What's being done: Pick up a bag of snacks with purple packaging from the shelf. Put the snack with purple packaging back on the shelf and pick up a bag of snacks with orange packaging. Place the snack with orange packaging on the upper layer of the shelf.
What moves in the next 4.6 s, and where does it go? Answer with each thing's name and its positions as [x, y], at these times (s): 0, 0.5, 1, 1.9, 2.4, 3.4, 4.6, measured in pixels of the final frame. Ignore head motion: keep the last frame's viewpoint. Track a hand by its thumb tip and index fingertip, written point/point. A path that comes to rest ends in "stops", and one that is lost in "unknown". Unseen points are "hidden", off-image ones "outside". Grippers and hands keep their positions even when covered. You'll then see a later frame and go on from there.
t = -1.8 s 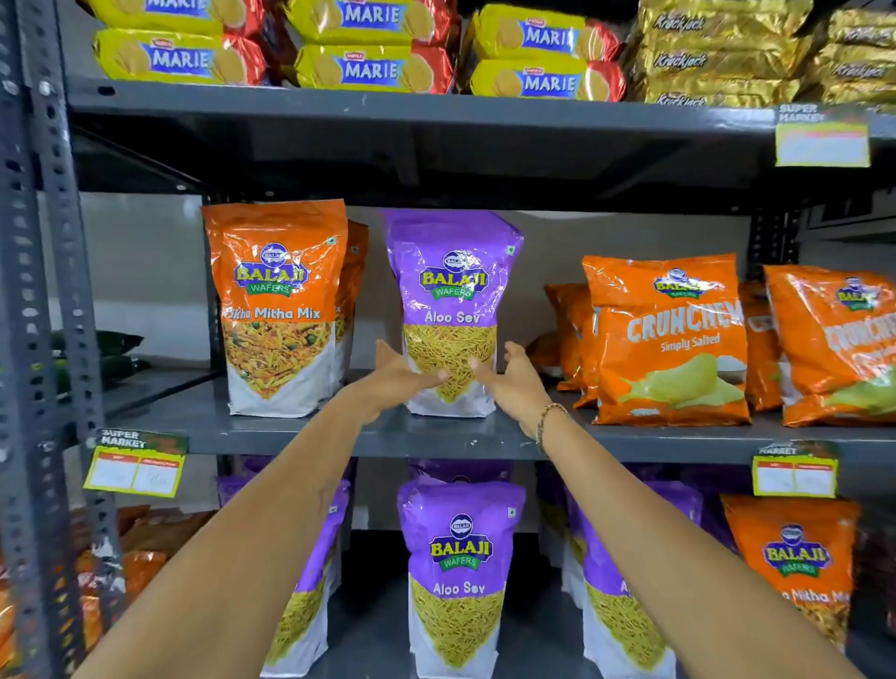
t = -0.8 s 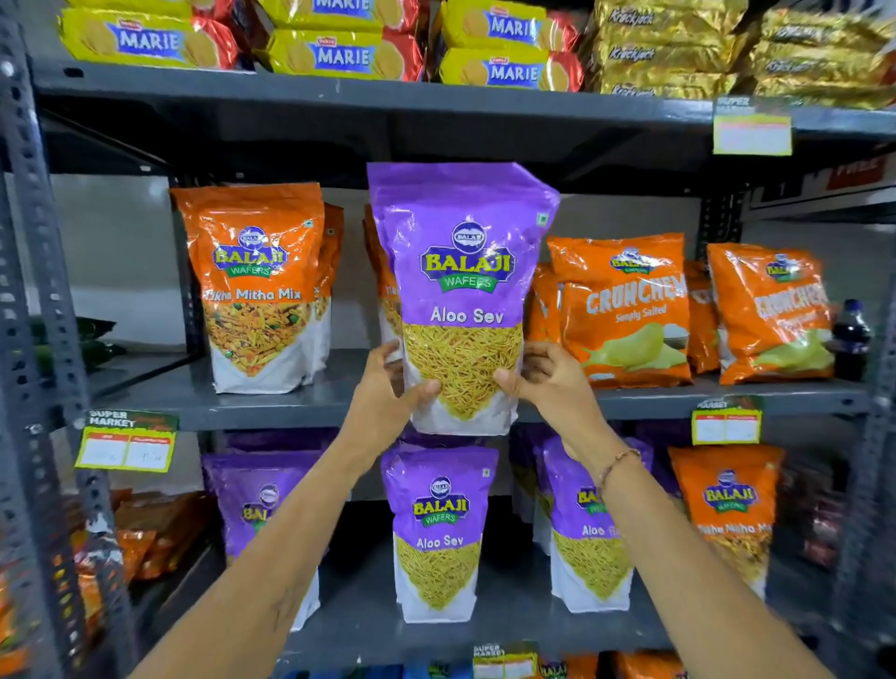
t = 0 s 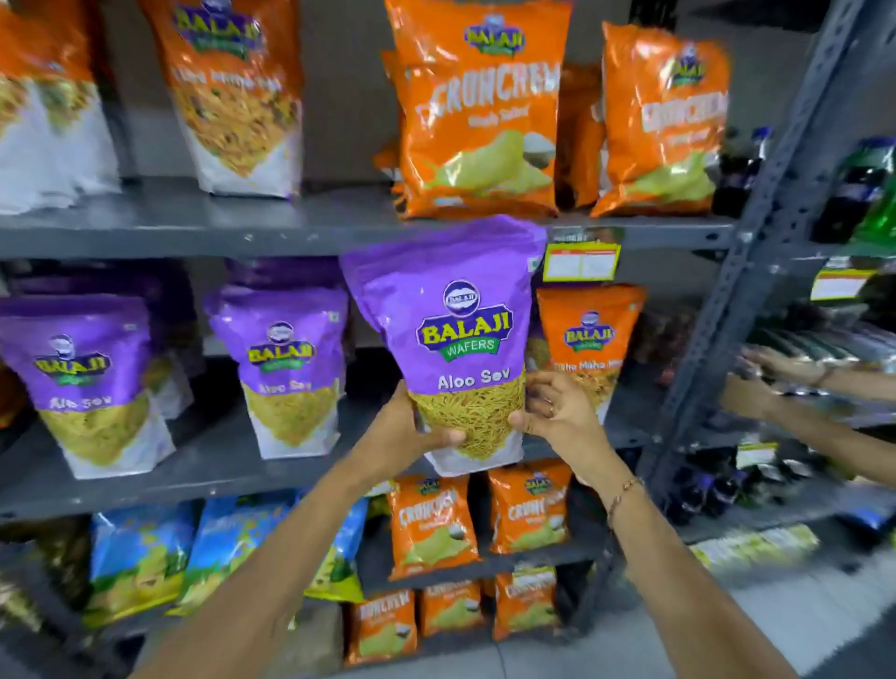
purple Aloo Sev snack bag: [459, 350] [512, 383] [537, 368] [530, 355] stops
orange Tikha Mitha Mix snack bag: [588, 353] [588, 353] [588, 353] [605, 354] [623, 380] [365, 148] [203, 58]
left hand: [458, 439]/[438, 386] [538, 443]/[489, 419] [555, 413]/[507, 413] [617, 436]/[571, 416] [607, 437]/[577, 408] [391, 344]/[345, 273] [209, 186]/[181, 143]
right hand: [509, 417]/[522, 386] [549, 417]/[548, 398] [592, 406]/[615, 392] [594, 411]/[619, 399] [622, 437]/[632, 413] [424, 300]/[442, 256] [233, 157]/[252, 138]

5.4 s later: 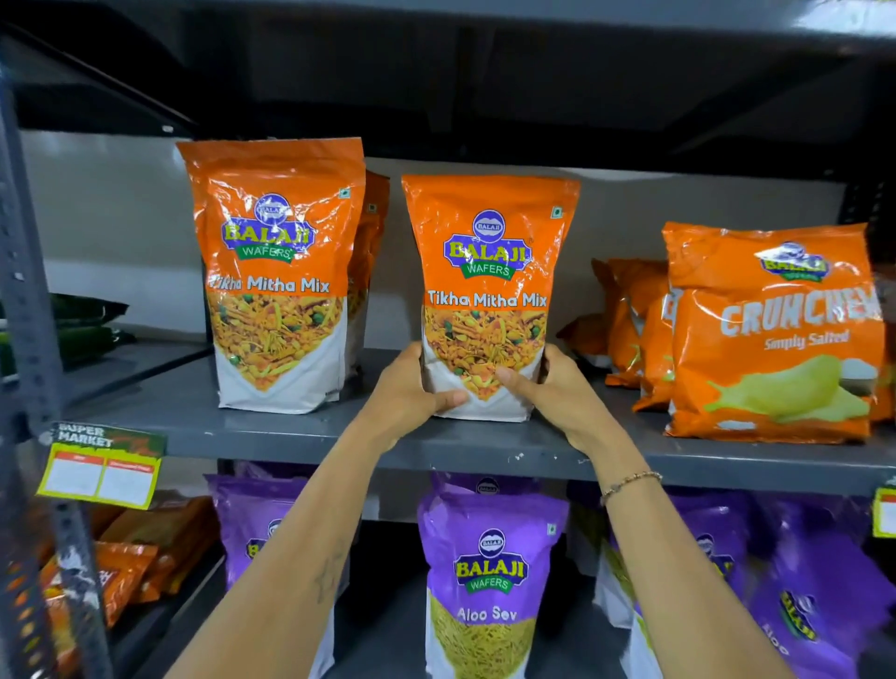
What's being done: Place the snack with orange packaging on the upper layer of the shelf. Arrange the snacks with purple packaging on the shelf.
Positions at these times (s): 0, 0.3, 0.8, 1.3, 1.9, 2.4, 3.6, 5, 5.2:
purple Aloo Sev snack bag: [815, 609] [815, 609] [815, 609] [815, 609] [815, 609] [800, 625] [866, 601] [875, 609] [875, 609]
orange Tikha Mitha Mix snack bag: [486, 294] [486, 294] [487, 293] [477, 380] stops
purple Aloo Sev snack bag: [707, 574] [707, 574] [707, 574] [707, 574] [707, 574] [707, 574] [707, 574] [677, 580] [676, 584]
left hand: [470, 392]/[444, 352] [469, 394]/[444, 352] [472, 393]/[443, 336] [627, 482]/[623, 486] outside outside/[766, 671] outside/[803, 632] outside/[629, 648] outside/[622, 647]
right hand: [493, 367]/[508, 342] [491, 366]/[511, 344] [494, 371]/[513, 351] [675, 502]/[673, 498] outside/[874, 670] outside/[780, 639] outside/[872, 649] outside/[704, 652] outside/[708, 656]

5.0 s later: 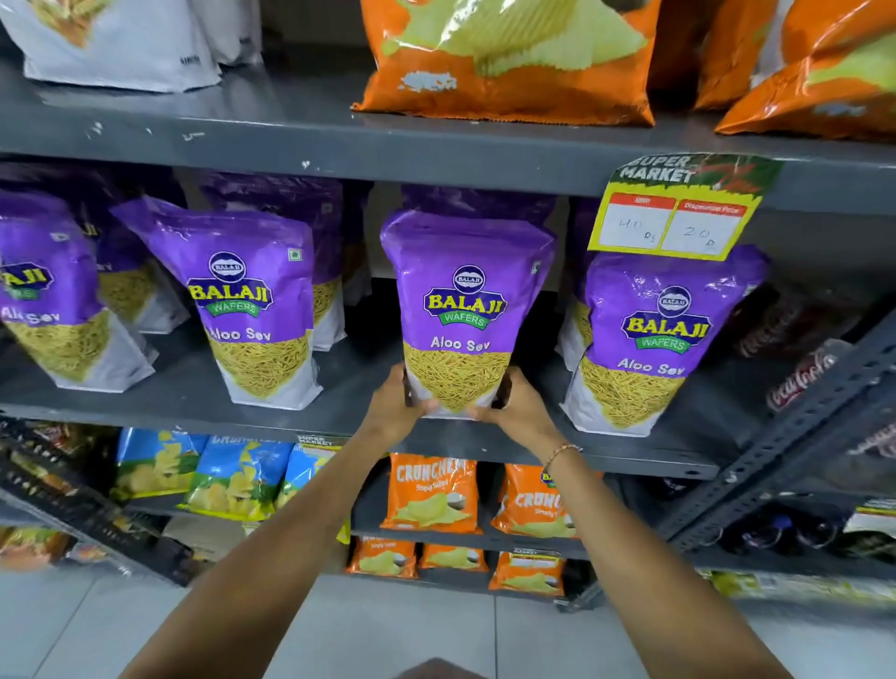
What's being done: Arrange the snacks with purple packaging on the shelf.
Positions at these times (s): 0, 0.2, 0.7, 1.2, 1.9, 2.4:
left hand: [440, 403]/[416, 370] [431, 402]/[412, 369] [427, 400]/[410, 365] [427, 405]/[403, 366] [249, 391]/[168, 362] [254, 393]/[237, 354]
right hand: [464, 410]/[487, 375] [457, 413]/[486, 378] [454, 414]/[485, 382] [449, 413]/[500, 368] [318, 412]/[346, 368] [255, 398]/[299, 360]

